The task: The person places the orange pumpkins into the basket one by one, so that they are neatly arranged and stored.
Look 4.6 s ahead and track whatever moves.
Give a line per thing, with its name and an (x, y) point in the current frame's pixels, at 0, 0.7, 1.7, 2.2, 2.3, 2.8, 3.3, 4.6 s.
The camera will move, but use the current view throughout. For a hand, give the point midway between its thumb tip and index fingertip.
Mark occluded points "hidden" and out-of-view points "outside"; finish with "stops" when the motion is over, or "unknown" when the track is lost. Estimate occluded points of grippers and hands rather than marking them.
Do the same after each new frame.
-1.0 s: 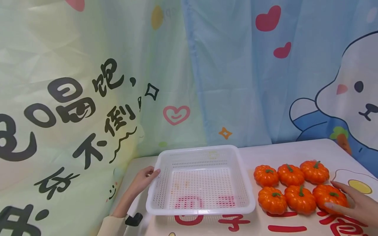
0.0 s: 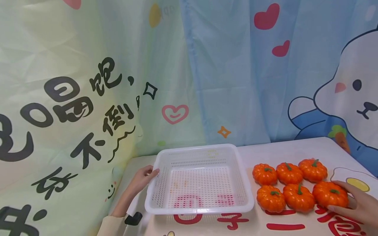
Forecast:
small orange pumpkin: (330, 195) (331, 191) (329, 184) (324, 181) (322, 181) (319, 179) (316, 177) (303, 172)
right hand: (329, 193) (330, 189) (328, 181) (323, 179) (323, 178) (320, 177) (316, 173) (304, 170)

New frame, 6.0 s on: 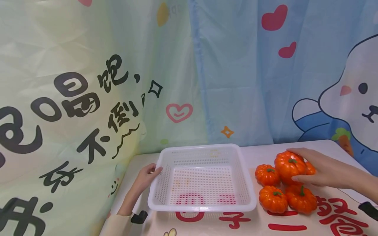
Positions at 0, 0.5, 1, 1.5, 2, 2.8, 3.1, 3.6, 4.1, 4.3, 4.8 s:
small orange pumpkin: (290, 165) (280, 162) (265, 160) (251, 161) (234, 164) (217, 160) (211, 160) (203, 162) (193, 163) (191, 165) (187, 171)
right hand: (290, 163) (281, 161) (267, 159) (253, 160) (237, 162) (219, 160) (215, 159) (206, 161) (198, 163) (195, 164) (192, 171)

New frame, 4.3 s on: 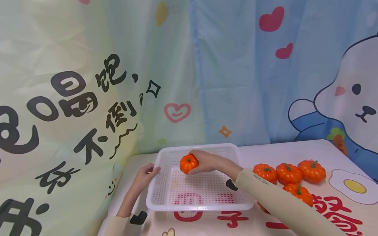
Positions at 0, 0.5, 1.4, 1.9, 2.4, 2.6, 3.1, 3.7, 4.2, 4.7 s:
small orange pumpkin: (189, 165) (185, 171) (178, 172) stops
right hand: (193, 164) (190, 171) (183, 170) (182, 170) (181, 170) (181, 170) (181, 169) (186, 169) (194, 166) (205, 164)

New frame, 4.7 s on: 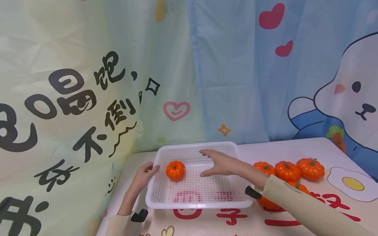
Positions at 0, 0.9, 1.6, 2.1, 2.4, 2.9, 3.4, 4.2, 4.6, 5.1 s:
right hand: (205, 162) (232, 156) (264, 155) (285, 154) (296, 152) (312, 151) (319, 157) (314, 165) stops

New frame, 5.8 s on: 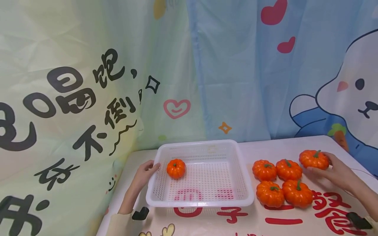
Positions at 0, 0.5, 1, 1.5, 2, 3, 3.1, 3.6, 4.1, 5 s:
small orange pumpkin: (314, 161) (313, 156) (309, 151) (301, 148) (292, 146) (269, 147) (267, 147) (254, 148) (240, 148) (219, 157)
right hand: (318, 158) (317, 154) (312, 150) (305, 146) (297, 145) (273, 146) (270, 146) (258, 147) (245, 148) (223, 155)

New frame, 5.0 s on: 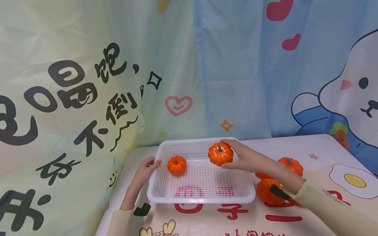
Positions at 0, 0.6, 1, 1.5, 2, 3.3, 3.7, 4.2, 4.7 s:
small orange pumpkin: (221, 154) (206, 160) (198, 162) (191, 172) (184, 186) (174, 187) stops
right hand: (225, 153) (211, 159) (202, 162) (195, 172) (188, 184) (180, 184) (181, 183) (184, 181) (189, 181)

